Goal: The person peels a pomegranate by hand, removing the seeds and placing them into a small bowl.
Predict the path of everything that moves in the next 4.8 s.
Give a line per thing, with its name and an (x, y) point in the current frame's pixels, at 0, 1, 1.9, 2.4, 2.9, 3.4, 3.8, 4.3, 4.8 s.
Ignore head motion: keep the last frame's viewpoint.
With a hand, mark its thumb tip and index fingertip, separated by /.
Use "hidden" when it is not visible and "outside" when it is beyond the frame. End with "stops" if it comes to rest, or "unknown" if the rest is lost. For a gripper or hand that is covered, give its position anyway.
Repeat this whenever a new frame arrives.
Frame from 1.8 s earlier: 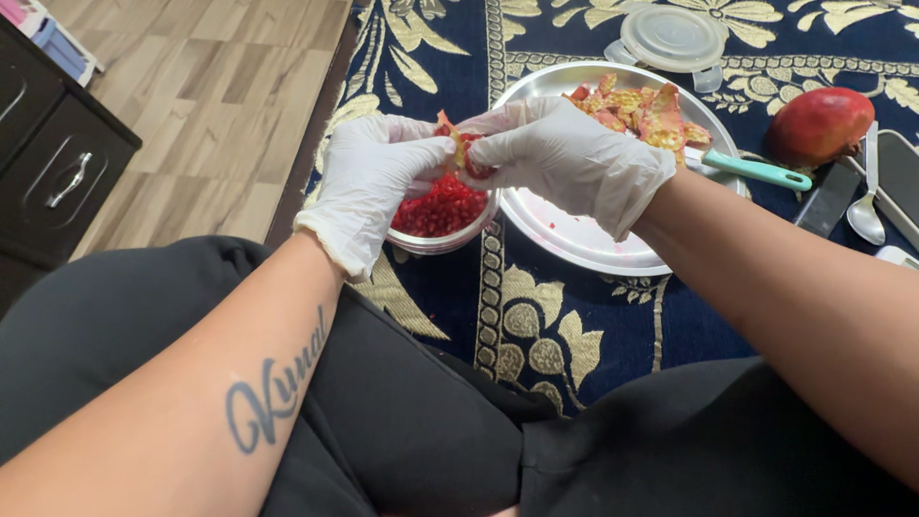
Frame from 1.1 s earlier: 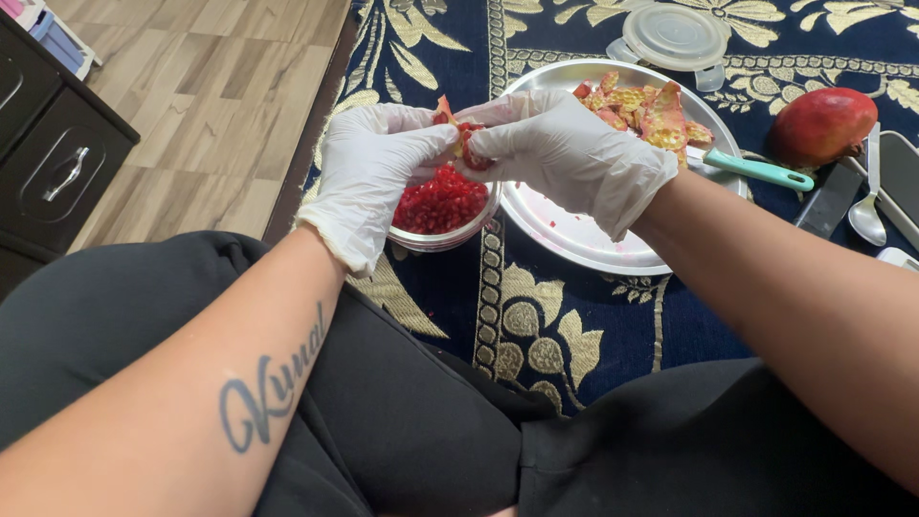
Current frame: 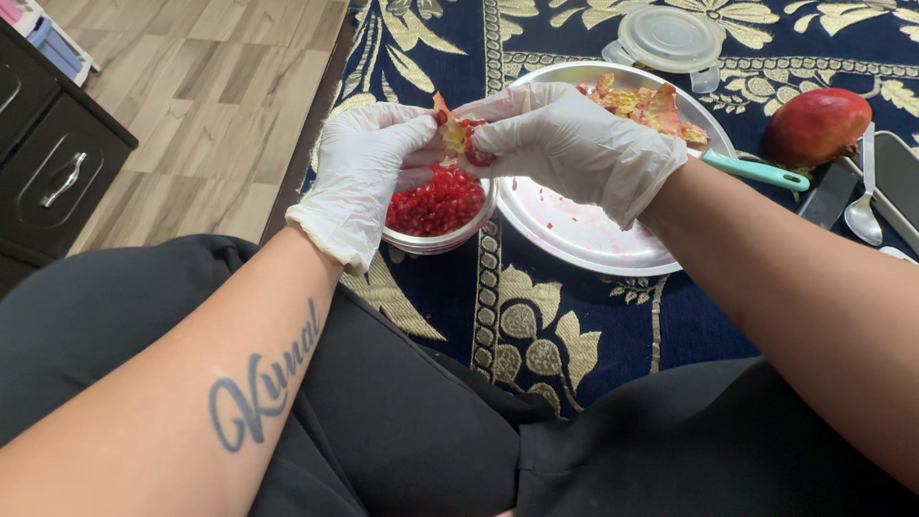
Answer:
pomegranate piece with yellow pith and red seeds: (459, 134) (464, 139) (468, 133) (488, 123) (541, 189) (534, 193) stops
left hand: (434, 117)/(438, 122) (450, 122)/(443, 120) (436, 118)/(442, 118) (436, 130)/(444, 116) (422, 113)/(429, 101) (460, 142)/(463, 122) (458, 134)/(463, 114) (420, 158)/(422, 142) (534, 141)/(531, 118)
right hand: (479, 133)/(454, 123) (483, 132)/(470, 124) (495, 123)/(478, 118) (523, 111)/(496, 111) (565, 179)/(544, 162) (462, 136)/(466, 143) (466, 130)/(464, 142) (539, 80)/(536, 88) (609, 69)/(603, 79)

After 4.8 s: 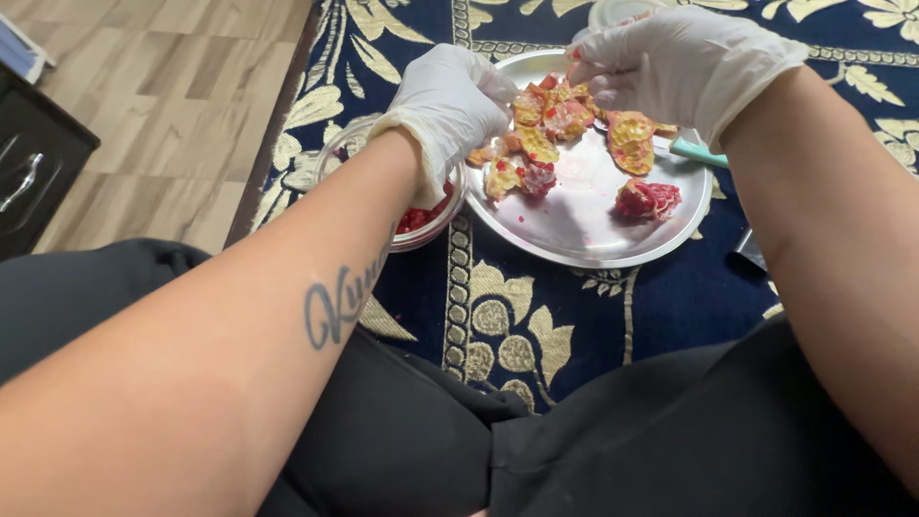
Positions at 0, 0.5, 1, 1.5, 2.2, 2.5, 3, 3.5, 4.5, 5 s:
left hand: (515, 120)/(512, 95) (498, 56)/(494, 42) (413, 108)/(414, 99) (417, 160)/(416, 148) (404, 160)/(391, 149) (396, 156)/(400, 145) (402, 155)/(399, 142) (410, 166)/(411, 150) (418, 141)/(409, 136) (402, 132)/(402, 129)
right hand: (592, 43)/(586, 54) (510, 44)/(502, 52) (444, 104)/(440, 115) (564, 98)/(558, 80) (483, 84)/(488, 68) (434, 126)/(428, 108) (416, 110)/(404, 88) (494, 108)/(499, 99) (584, 97)/(583, 79) (525, 228)/(528, 214)

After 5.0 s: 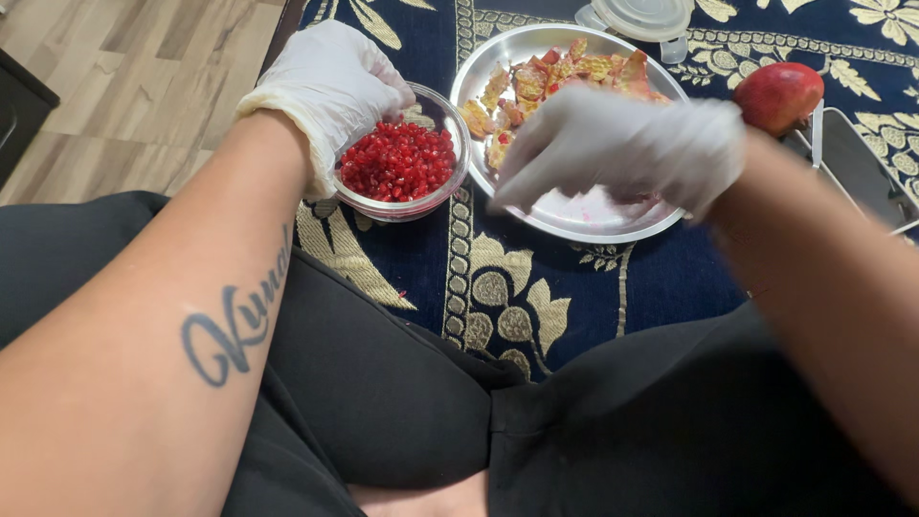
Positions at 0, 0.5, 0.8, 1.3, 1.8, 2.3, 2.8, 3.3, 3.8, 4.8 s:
pomegranate piece with yellow pith and red seeds: (501, 149) (501, 149) (501, 149) (501, 149) (501, 149) (517, 156) (510, 64) (462, 99) (456, 115) (455, 110)
left hand: (396, 106)/(396, 102) (401, 113)/(392, 103) (418, 144)/(431, 125) (429, 156)/(429, 142) (400, 100)/(401, 92) (366, 72)/(381, 64) (439, 42)/(440, 34) (432, 71)/(425, 64) (439, 83)/(422, 92) (414, 91)/(413, 97)
right hand: (517, 207)/(520, 195) (404, 289)/(406, 282) (570, 111)/(585, 91) (564, 107)/(566, 93) (553, 113)/(554, 97) (529, 160)/(523, 146) (517, 50)/(511, 51) (455, 76)/(460, 89) (454, 96)/(443, 109) (451, 98)/(442, 109)

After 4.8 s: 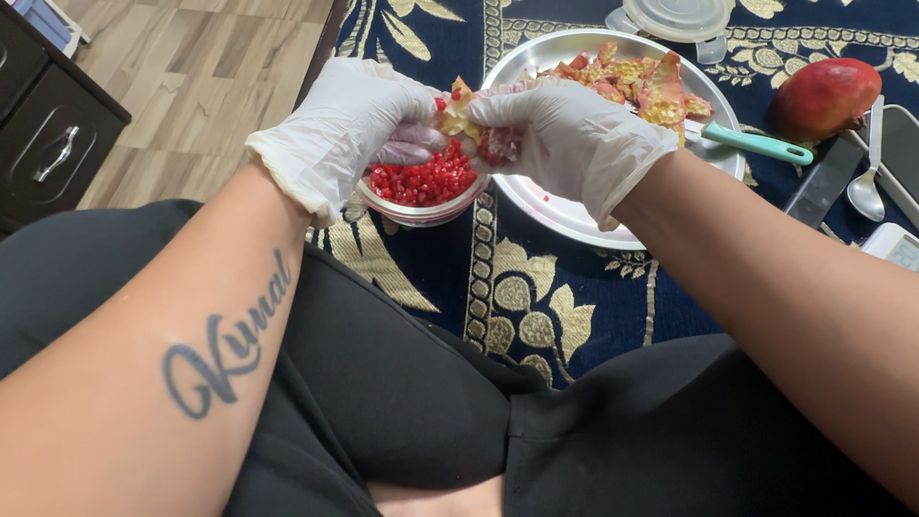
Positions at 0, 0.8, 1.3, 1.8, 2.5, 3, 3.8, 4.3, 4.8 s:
pomegranate piece with yellow pith and red seeds: (474, 124) (473, 144) (472, 137) (467, 147) (472, 124) (542, 111) (499, 118) (471, 118) (467, 134)
left hand: (437, 103)/(437, 109) (441, 119)/(445, 126) (429, 100)/(436, 97) (447, 114)/(438, 107) (434, 93)/(431, 96) (440, 97)/(444, 102) (455, 98)/(453, 98) (447, 97)/(448, 104) (438, 117)/(444, 124)
right hand: (473, 109)/(465, 120) (470, 126)/(475, 136) (472, 116)/(473, 127) (468, 124)/(468, 132) (477, 108)/(472, 112) (537, 89)/(538, 92) (477, 99)/(479, 100) (463, 109)/(466, 102) (465, 137)/(463, 125)

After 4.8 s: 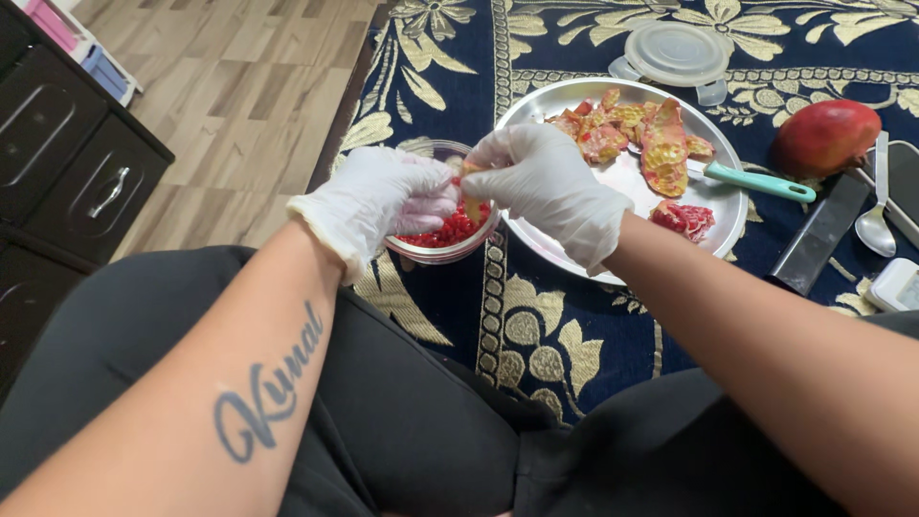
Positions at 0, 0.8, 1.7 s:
pomegranate piece with yellow pith and red seeds: (472, 184) (620, 138) (594, 128)
left hand: (445, 169)/(451, 175) (564, 145)/(559, 142) (587, 122)/(572, 96)
right hand: (470, 187)/(468, 176) (630, 119)/(620, 121) (617, 84)/(570, 97)

